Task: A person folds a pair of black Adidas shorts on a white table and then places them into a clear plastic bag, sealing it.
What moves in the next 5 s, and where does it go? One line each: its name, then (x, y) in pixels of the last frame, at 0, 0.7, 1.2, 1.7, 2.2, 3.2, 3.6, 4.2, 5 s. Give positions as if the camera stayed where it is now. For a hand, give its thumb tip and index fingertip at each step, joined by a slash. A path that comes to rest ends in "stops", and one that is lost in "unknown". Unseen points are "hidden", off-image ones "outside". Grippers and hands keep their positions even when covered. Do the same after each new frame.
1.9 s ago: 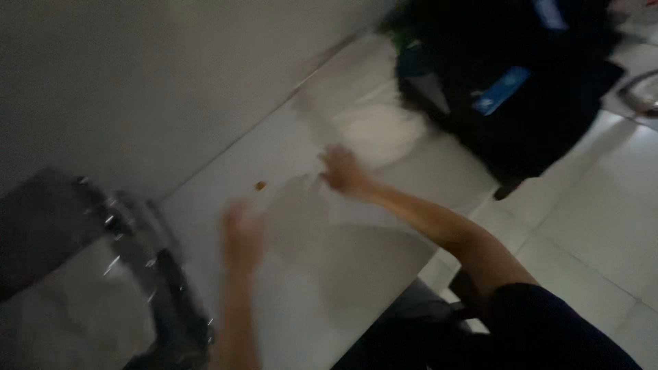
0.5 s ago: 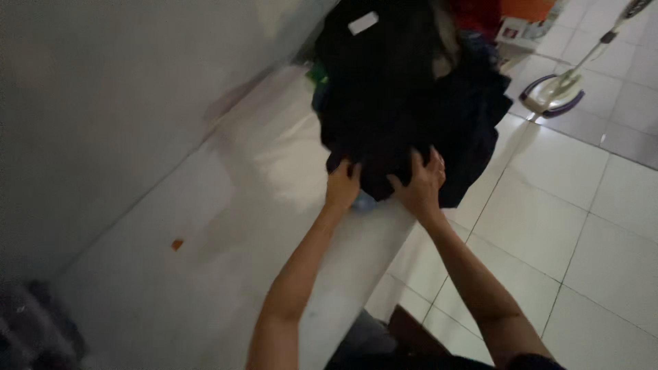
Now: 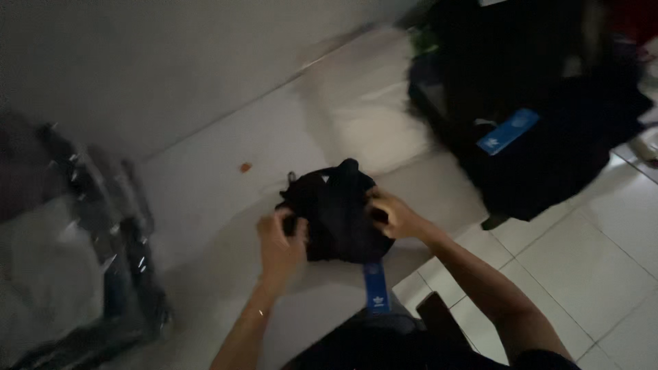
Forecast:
black shorts with red logo: (335, 214) (289, 238) (281, 254) (292, 251) (287, 236) (307, 247) (316, 236) (317, 230) (319, 231)
left hand: (303, 222)/(291, 218) (227, 305)/(203, 254) (229, 271)/(206, 248) (205, 277)/(184, 259) (161, 228)/(134, 216) (201, 263)/(193, 249) (176, 242)/(183, 249) (223, 251)/(209, 239) (214, 247)/(214, 238)
right hand: (370, 224)/(362, 213) (373, 186)/(365, 175) (335, 217)/(333, 208) (382, 221)/(370, 176) (393, 118)/(392, 109) (368, 155)/(395, 149) (404, 104)/(419, 103) (388, 155)/(400, 145) (388, 107)/(395, 107)

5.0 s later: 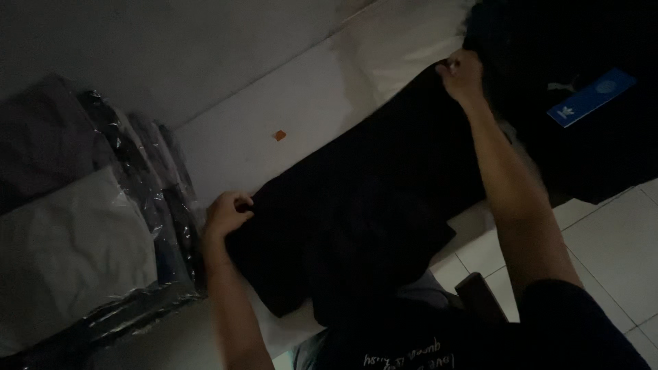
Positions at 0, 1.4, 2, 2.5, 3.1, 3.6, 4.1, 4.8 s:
black shorts with red logo: (358, 203) (343, 186) (355, 187) (350, 188) (353, 185) (350, 185) (346, 198) (354, 204)
left hand: (252, 215)/(252, 207) (229, 191)/(222, 187) (255, 219)/(232, 214) (259, 254)/(226, 239) (271, 278)/(252, 287) (226, 285)/(218, 275) (258, 286)/(230, 285) (233, 223)/(234, 206)
right hand: (440, 66)/(448, 65) (440, 64)/(435, 67) (348, 286)/(320, 258) (350, 282)/(334, 268) (476, 148)/(494, 133) (486, 126)/(497, 118) (472, 150)/(477, 126) (424, 112)/(433, 104)

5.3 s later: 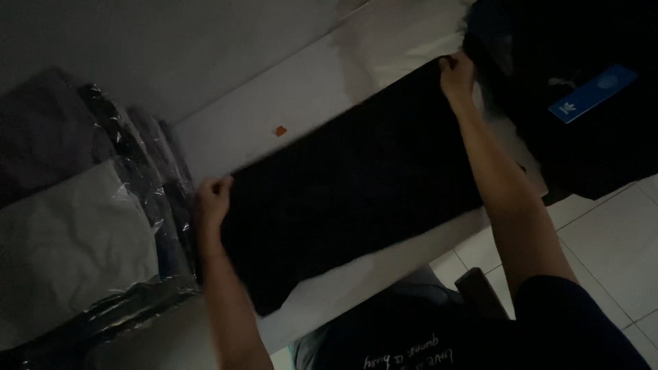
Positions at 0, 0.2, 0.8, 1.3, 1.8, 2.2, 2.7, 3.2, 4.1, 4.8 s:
black shorts with red logo: (352, 185) (354, 182) (362, 184) (363, 186) (363, 182) (358, 184) (365, 180) (354, 179) (365, 183) (361, 188)
left hand: (228, 179)/(225, 183) (231, 167)/(219, 183) (259, 185)/(250, 177) (247, 184)/(247, 187) (243, 164)/(236, 173) (241, 164)/(239, 172) (267, 189)/(268, 192) (283, 281)/(268, 261) (294, 213)/(294, 208) (380, 143)/(363, 127)
right hand: (444, 60)/(442, 54) (435, 67)/(437, 70) (452, 79)/(454, 87) (455, 127)/(461, 113) (432, 60)/(444, 37) (423, 80)/(427, 74) (441, 99)/(454, 90) (469, 167)/(482, 150) (340, 258)/(325, 230) (425, 123)/(438, 102)

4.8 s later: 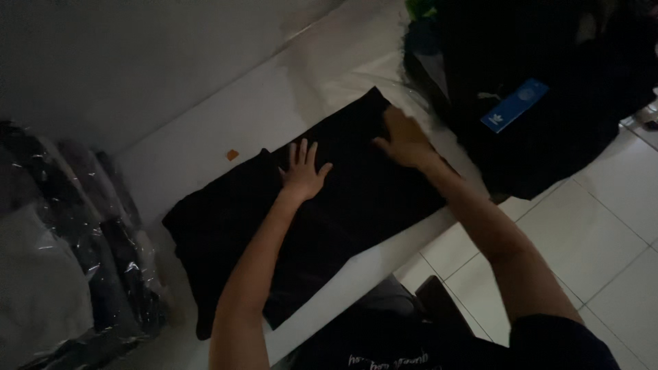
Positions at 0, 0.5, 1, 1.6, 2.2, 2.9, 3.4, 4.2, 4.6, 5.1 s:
black shorts with red logo: (317, 206) (317, 204) (317, 207) (318, 206) (312, 204) (307, 209) (305, 208) (301, 209) (307, 215) (309, 211)
left hand: (330, 159)/(314, 145) (285, 151)/(280, 144) (315, 157)/(312, 151) (319, 159)/(312, 141) (193, 194)/(194, 191) (182, 210)/(164, 204) (228, 329)/(218, 320) (231, 338)/(232, 313) (221, 340)/(222, 317) (188, 218)/(169, 218)
right hand: (372, 138)/(383, 116) (341, 128)/(349, 106) (332, 140)/(339, 105) (363, 181)/(363, 153) (408, 145)/(440, 126) (320, 141)/(317, 124) (258, 285)/(254, 267) (417, 175)/(419, 147) (419, 148)/(420, 146) (377, 82)/(381, 77)

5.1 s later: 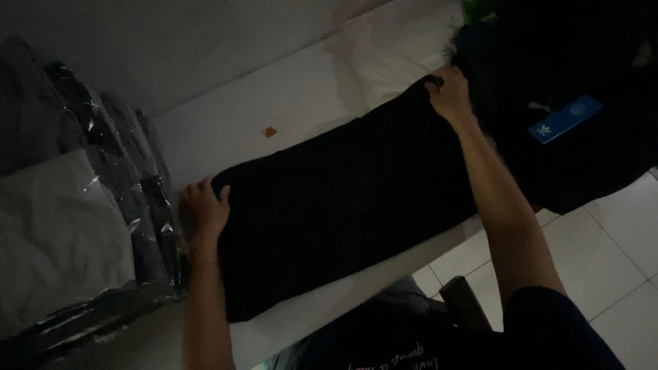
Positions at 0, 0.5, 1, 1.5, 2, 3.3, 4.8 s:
left hand: (226, 187)/(207, 184) (208, 181)/(195, 187) (272, 186)/(257, 171) (275, 196)/(249, 170) (289, 231)/(270, 201) (245, 314)/(255, 308) (271, 185)/(258, 177)
right hand: (429, 80)/(433, 75) (426, 84)/(430, 89) (381, 119)/(380, 99) (413, 110)/(418, 85) (435, 156)/(441, 133) (471, 165)/(495, 160) (400, 109)/(408, 91)

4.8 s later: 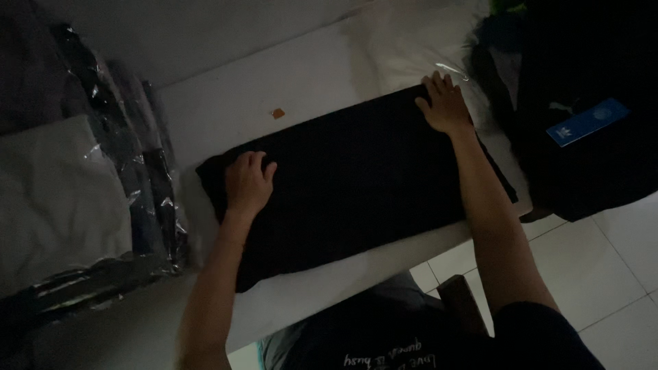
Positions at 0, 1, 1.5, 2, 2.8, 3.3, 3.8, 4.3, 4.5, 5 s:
black shorts with red logo: (352, 183) (353, 178) (355, 181) (349, 183) (334, 192) (327, 196) (323, 195) (326, 187) (326, 188) (319, 191)
left hand: (276, 164)/(263, 155) (279, 255)/(271, 210) (227, 291)/(249, 272) (281, 212)/(262, 195) (437, 96)/(440, 88) (364, 99)/(367, 108) (373, 102)/(373, 99) (407, 164)/(413, 152) (426, 235)/(438, 204) (414, 229)/(418, 238)
right hand: (415, 96)/(425, 78) (417, 110)/(421, 88) (418, 113)/(422, 93) (442, 131)/(452, 106) (486, 194)/(496, 190) (409, 225)/(407, 223) (397, 206)/(406, 200) (377, 126)/(385, 108) (383, 100)/(389, 86) (386, 94)/(386, 92)

